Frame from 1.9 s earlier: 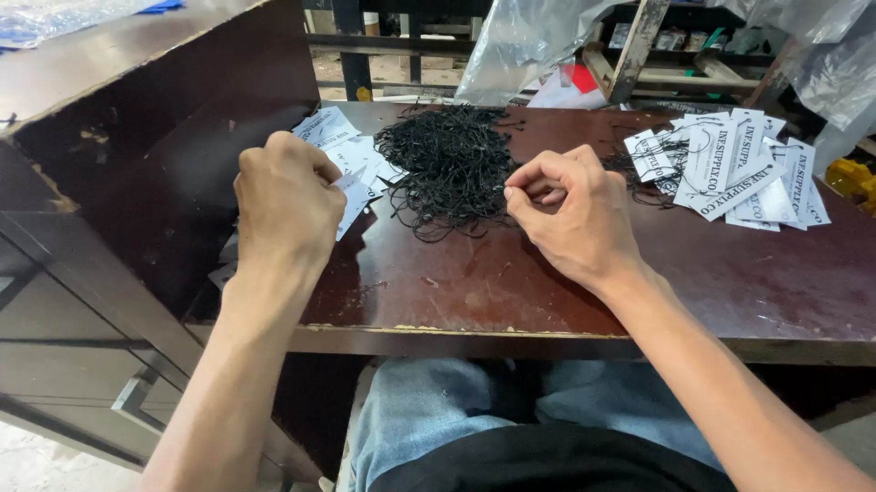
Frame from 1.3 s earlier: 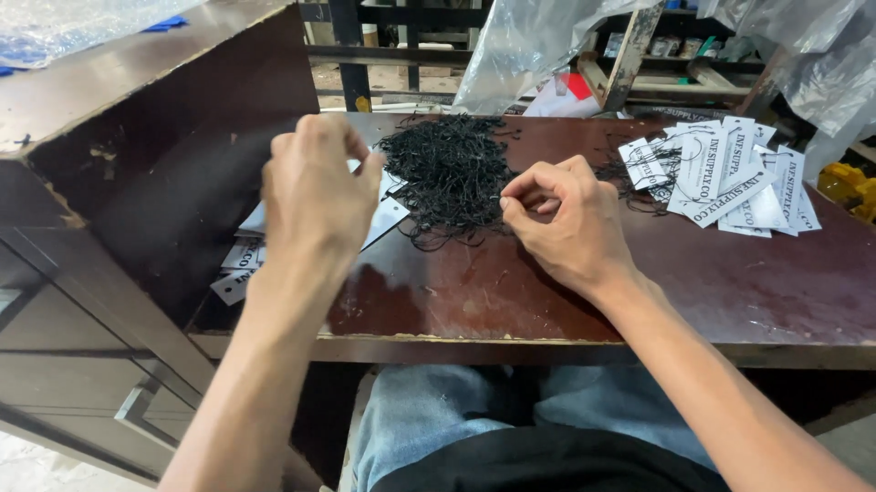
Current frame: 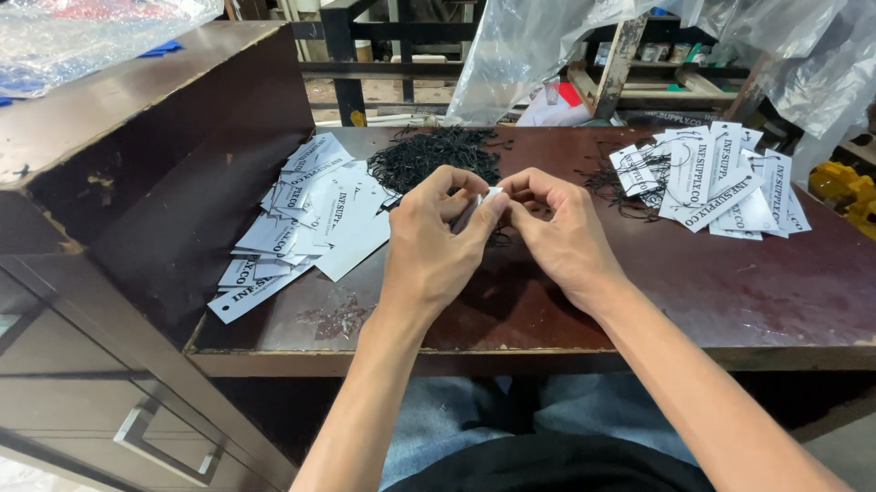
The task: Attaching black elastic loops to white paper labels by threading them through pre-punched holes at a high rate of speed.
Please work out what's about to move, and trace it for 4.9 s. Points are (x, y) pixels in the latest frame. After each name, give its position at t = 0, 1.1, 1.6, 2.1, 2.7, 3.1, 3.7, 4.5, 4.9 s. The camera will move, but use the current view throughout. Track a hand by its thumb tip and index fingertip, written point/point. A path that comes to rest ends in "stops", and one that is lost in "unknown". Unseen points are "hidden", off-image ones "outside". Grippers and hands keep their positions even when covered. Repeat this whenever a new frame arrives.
white printed paper label: (475, 209) (464, 244) (464, 242) (464, 242) (454, 233) (440, 219) (480, 197) (548, 177) (686, 155)
black elastic loop: (498, 190) (487, 202) (487, 201) (481, 197) (459, 190) (427, 176) (417, 172) (436, 172) (652, 130)
left hand: (503, 197)/(486, 192) (478, 197)/(496, 192) (472, 195)/(490, 187) (461, 193)/(480, 187) (453, 186)/(452, 178) (429, 177)/(425, 166) (386, 178)/(386, 168) (348, 202)/(343, 200) (344, 208)/(348, 211)
right hand: (489, 198)/(487, 200) (489, 197)/(484, 203) (487, 199)/(488, 206) (482, 200)/(481, 202) (481, 208)/(480, 205) (458, 257)/(457, 254) (513, 231)/(507, 225) (575, 210)/(577, 208) (700, 177)/(704, 179)

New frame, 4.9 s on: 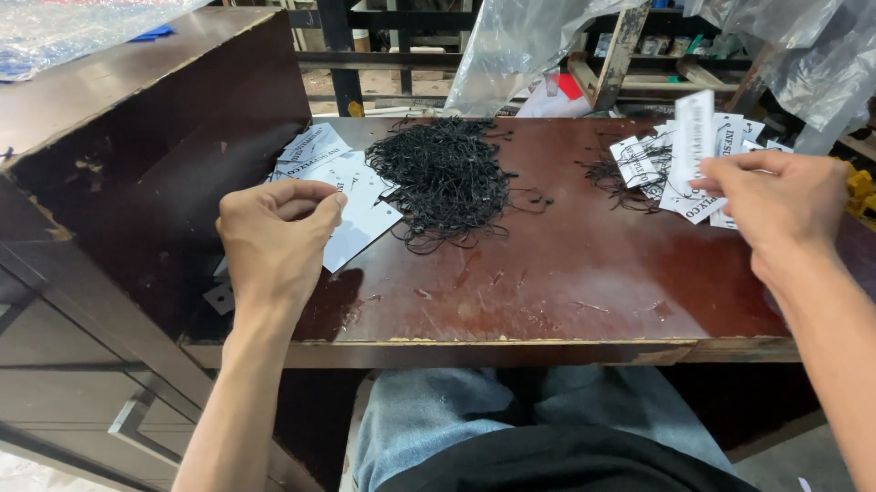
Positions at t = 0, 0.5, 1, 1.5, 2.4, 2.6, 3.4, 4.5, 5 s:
white printed paper label: (691, 142) (715, 164) stops
black elastic loop: (657, 116) (689, 142) stops
black elastic loop: (530, 201) (530, 201) (530, 201) (527, 203) (479, 206) (474, 207) (461, 197) (470, 195) (476, 209)
left hand: (342, 196)/(346, 198) (342, 197)/(348, 203) (347, 209)/(358, 200) (355, 212)/(369, 202) (479, 191)/(474, 188) (464, 181)/(460, 178) (408, 162)/(415, 164) (385, 158)/(388, 164) (476, 211)/(477, 203)
right hand: (704, 166)/(708, 168) (740, 176)/(735, 182) (550, 203)/(555, 188) (551, 207)/(547, 204) (475, 213)/(476, 206) (481, 218)/(485, 211) (503, 223)/(508, 211) (544, 231)/(548, 220) (477, 196)/(473, 188)

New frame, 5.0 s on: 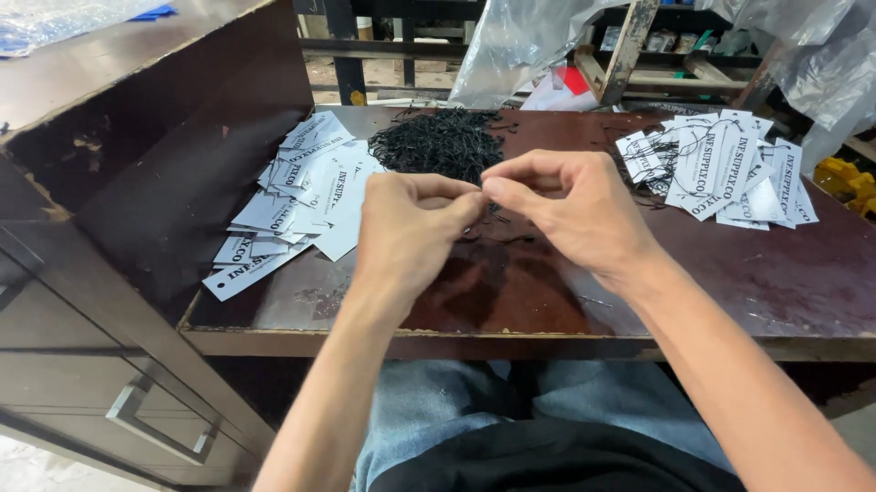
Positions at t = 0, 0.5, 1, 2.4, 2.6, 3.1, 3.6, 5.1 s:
white printed paper label: (338, 239) (357, 223) (374, 209) (457, 234) (461, 239) (468, 247) (471, 247) (507, 190)
black elastic loop: (483, 200) (505, 207) (498, 219) (479, 199) (478, 195) (487, 194) (468, 196) (423, 160)
left hand: (482, 202)/(483, 194) (409, 198)/(419, 179) (363, 226)/(362, 189) (467, 218)/(473, 189) (466, 194)/(480, 185) (471, 205)/(480, 193) (461, 203)/(462, 187) (354, 176)/(348, 162)
right hand: (484, 187)/(480, 179) (505, 184)/(507, 184) (499, 205)/(501, 190) (478, 201)/(476, 197) (480, 199)/(476, 194) (475, 195)/(471, 197) (472, 210)/(476, 201) (531, 219)/(530, 198)

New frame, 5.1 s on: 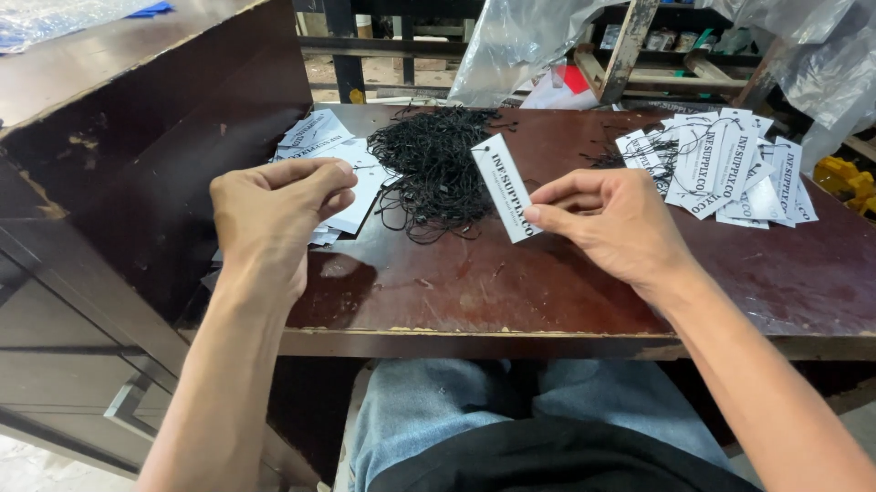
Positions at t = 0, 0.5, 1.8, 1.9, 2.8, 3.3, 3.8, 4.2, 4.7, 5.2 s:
white printed paper label: (506, 187) (555, 166) (723, 174) stops
black elastic loop: (422, 159) (445, 147) (693, 143) stops
black elastic loop: hidden (527, 187) (527, 187) (527, 187) (531, 191) (524, 216) (506, 215) (488, 209) (464, 214) (452, 227)
left hand: (353, 174)/(346, 160) (356, 170)/(346, 173) (387, 200)/(381, 198) (385, 207)/(385, 205) (399, 212)/(404, 204) (499, 205)/(512, 225) (503, 186)/(502, 196) (441, 175)/(426, 193) (389, 169)/(372, 176) (371, 164)/(357, 170)
right hand: (530, 217)/(529, 197) (575, 198)/(579, 185) (691, 173)/(708, 172) (646, 186)/(657, 179) (544, 193)/(539, 192) (530, 206)/(543, 180) (517, 216)/(526, 202) (521, 220)/(533, 211) (524, 253)/(534, 245) (538, 281)/(541, 277)

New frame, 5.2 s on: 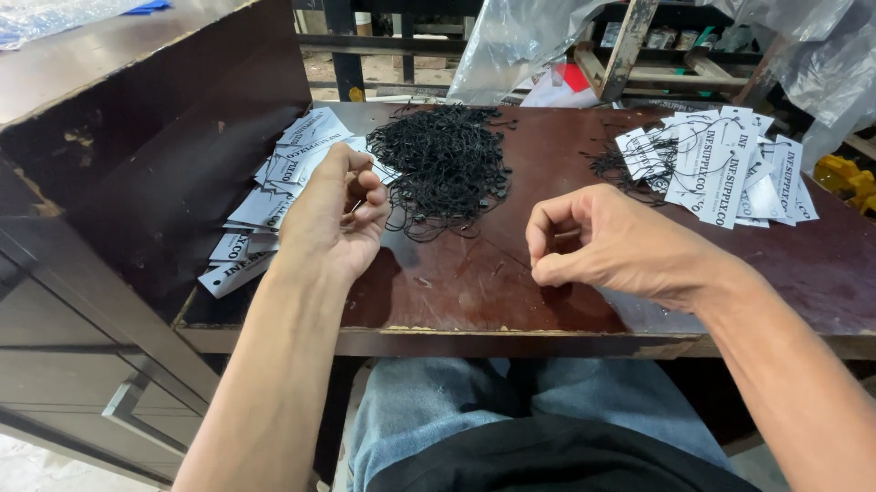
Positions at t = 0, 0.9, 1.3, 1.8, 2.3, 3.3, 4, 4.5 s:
white printed paper label: (358, 179) (358, 179) (358, 179) (358, 179) (367, 167) (470, 228) (464, 241) (466, 253)
black elastic loop: (452, 225) (469, 203) (486, 217) (487, 217) (488, 217) (486, 203) (494, 195) (484, 205)
left hand: (369, 162)/(355, 168) (465, 193)/(468, 206) (359, 201)/(349, 181) (350, 197)/(327, 162) (352, 192)/(355, 160) (491, 215)/(492, 187) (472, 211)/(479, 199) (474, 215)/(477, 202)
right hand: (538, 279)/(541, 275) (479, 184)/(474, 182) (485, 196)/(489, 188) (486, 192)/(494, 184) (484, 196)/(493, 183) (487, 200)/(493, 188) (481, 199)/(495, 185) (474, 201)/(488, 181)

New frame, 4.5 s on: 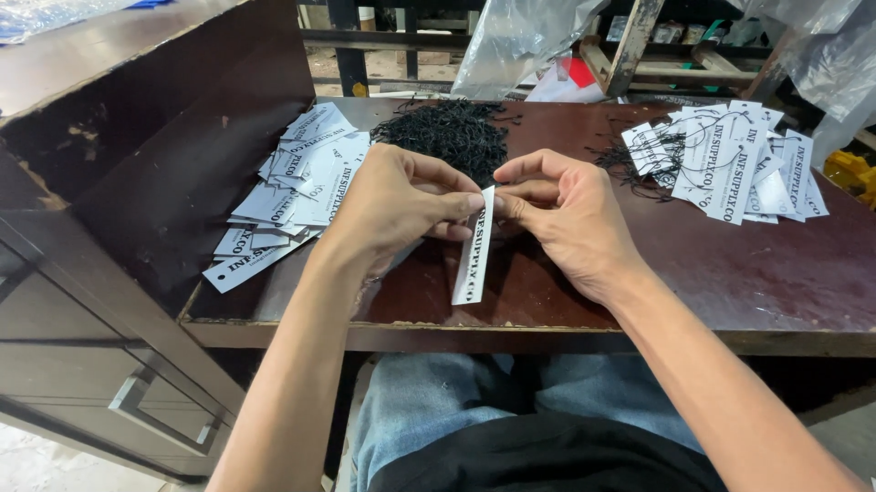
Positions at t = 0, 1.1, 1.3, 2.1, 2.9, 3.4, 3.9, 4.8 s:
white printed paper label: (474, 246) (451, 201) (453, 194) (471, 172) (504, 155) (628, 129) (725, 139) (712, 157)
black elastic loop: (490, 200) (416, 164) (417, 159) (379, 151) (400, 155) (601, 107) (694, 128) (687, 133)
left hand: (479, 210)/(482, 197) (423, 171)/(417, 162) (414, 171)/(409, 162) (315, 182)/(305, 169) (315, 192)/(312, 198) (331, 201)/(326, 202) (326, 202)/(324, 205) (375, 202)/(385, 193)
right hand: (479, 196)/(493, 176) (468, 226)/(473, 204) (473, 219)/(476, 199) (484, 198)/(492, 181) (515, 180)/(524, 171) (641, 158)/(651, 140) (781, 174)/(763, 158) (520, 198)/(523, 190)

